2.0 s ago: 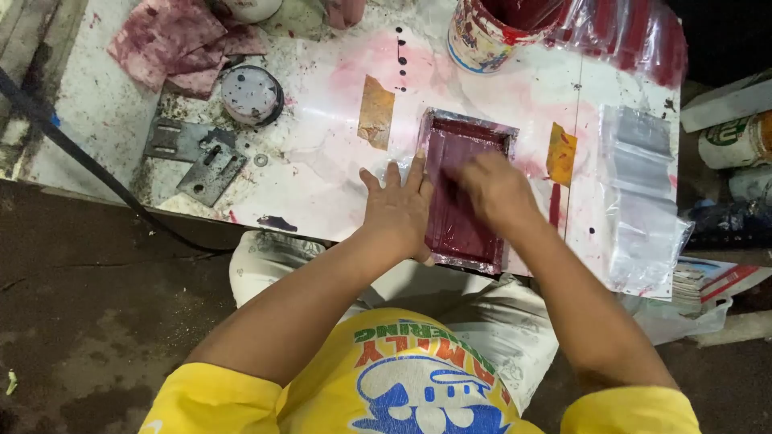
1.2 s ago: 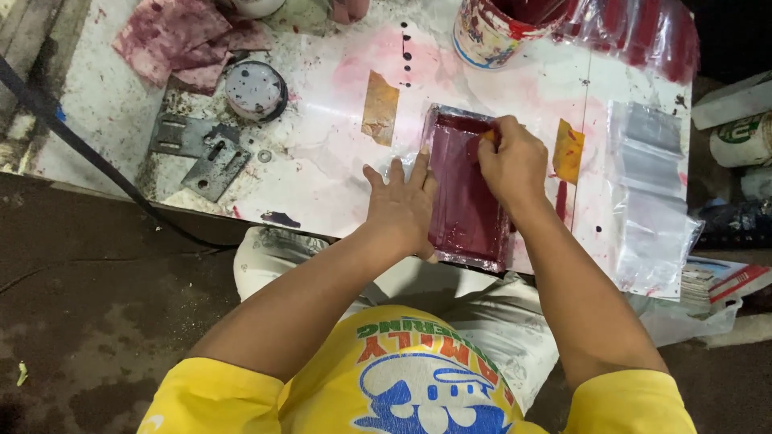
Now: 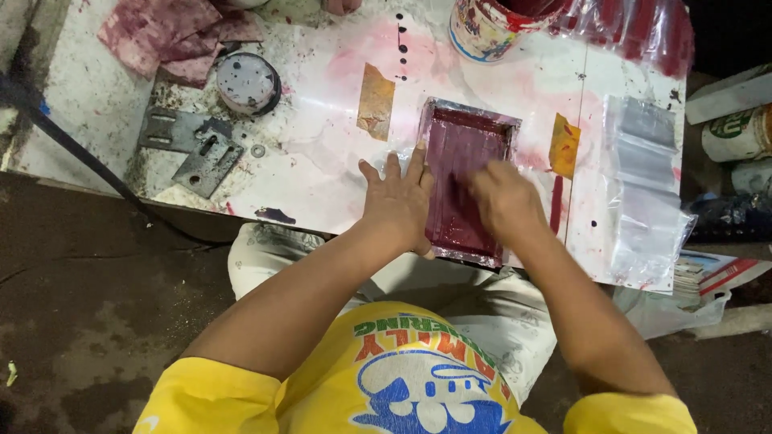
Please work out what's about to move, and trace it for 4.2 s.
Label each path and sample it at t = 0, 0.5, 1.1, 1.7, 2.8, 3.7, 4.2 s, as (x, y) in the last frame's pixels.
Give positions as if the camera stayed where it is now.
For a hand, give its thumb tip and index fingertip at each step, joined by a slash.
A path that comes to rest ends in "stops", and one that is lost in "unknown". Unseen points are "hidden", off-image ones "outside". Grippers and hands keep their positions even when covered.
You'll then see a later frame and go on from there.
small orange squeegee: (464, 187) (466, 208) (481, 136) (482, 138) (464, 241) (484, 133) (486, 132)
right hand: (470, 183)/(479, 188) (471, 209)/(470, 203) (482, 135)/(492, 123) (480, 144)/(487, 130) (466, 242)/(475, 248) (484, 137)/(486, 125) (488, 135)/(493, 130)

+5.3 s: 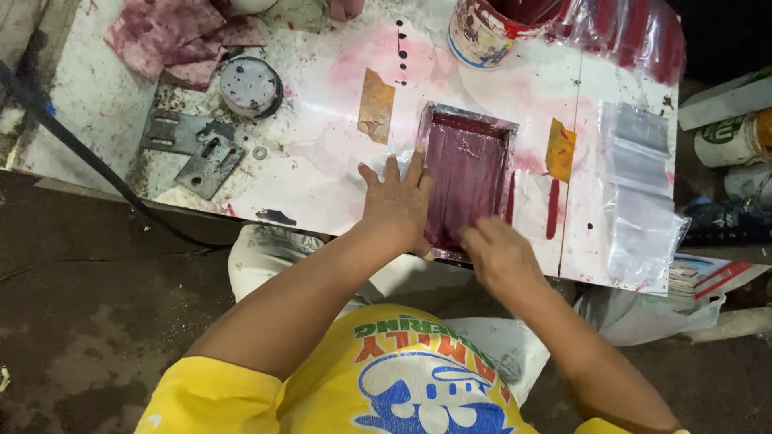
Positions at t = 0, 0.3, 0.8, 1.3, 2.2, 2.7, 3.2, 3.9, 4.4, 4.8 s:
small orange squeegee: (456, 237) (455, 250) (462, 256) stops
left hand: (426, 257)/(425, 175) (425, 257)/(425, 175) (418, 229)/(419, 172) (381, 193)/(373, 159) (376, 183)/(366, 162) (408, 184)/(400, 176) (416, 186)/(403, 184) (424, 189)/(404, 185) stops
right hand: (463, 239)/(468, 243) (460, 251)/(461, 253) (491, 270)/(494, 255) (578, 258)/(580, 247) (576, 231)/(582, 217) (575, 229)/(584, 215) (572, 228)/(581, 215) (570, 224)/(576, 216) (566, 225)/(569, 218) (564, 222)/(566, 218)

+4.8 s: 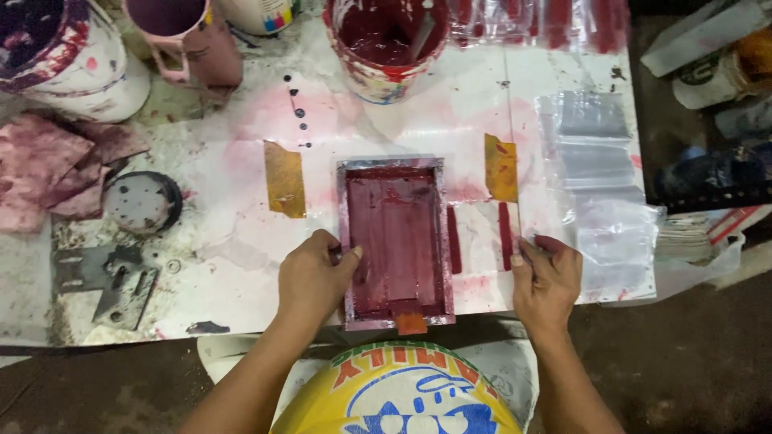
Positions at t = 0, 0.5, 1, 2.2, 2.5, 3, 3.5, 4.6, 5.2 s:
small screen printing frame with red ink: (394, 244) (393, 243) (395, 245) (301, 251) (305, 256) (323, 256) (326, 250) stops
left hand: (359, 255)/(337, 253) (350, 255)/(337, 253) (350, 249)/(336, 262) (252, 267)/(241, 270) (256, 273)/(245, 272) (276, 269)/(266, 268) (275, 262)/(268, 260) (279, 277)/(277, 262) (285, 281)/(278, 267)
right hand: (515, 252)/(519, 243) (512, 251)/(515, 245) (517, 251)/(517, 239) (517, 252)/(526, 240) (556, 265)/(564, 244) (404, 330)/(399, 309) (388, 330)/(392, 302) stops

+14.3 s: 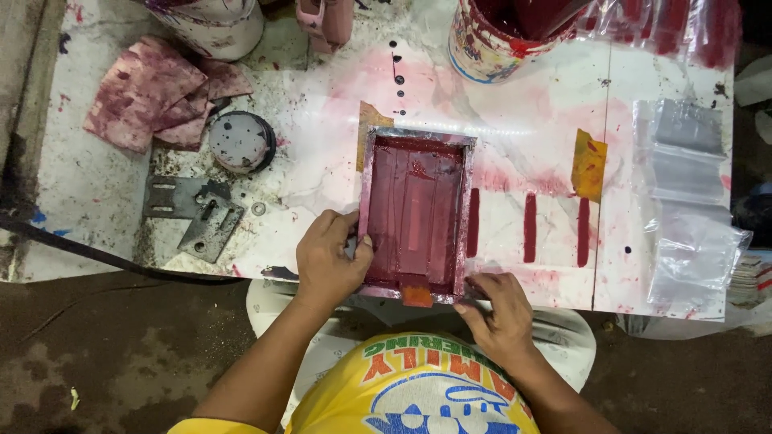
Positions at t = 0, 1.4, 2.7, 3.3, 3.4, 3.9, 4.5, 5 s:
small orange squeegee: (416, 292) (416, 292) (417, 268) (391, 141) (389, 142) (388, 179) (388, 265) (432, 153)
left hand: (362, 238)/(359, 214) (377, 249)/(369, 214) (383, 302)/(370, 219) (380, 300)/(367, 218) (378, 300)/(368, 217) (379, 304)/(371, 204) (380, 307)/(370, 195) (376, 306)/(368, 208)
right hand: (458, 304)/(475, 278) (455, 307)/(462, 285) (422, 275)/(432, 276) (398, 142)/(408, 147) (394, 144)/(404, 147) (386, 177)/(400, 179) (389, 273)/(394, 271) (436, 155)/(439, 149)

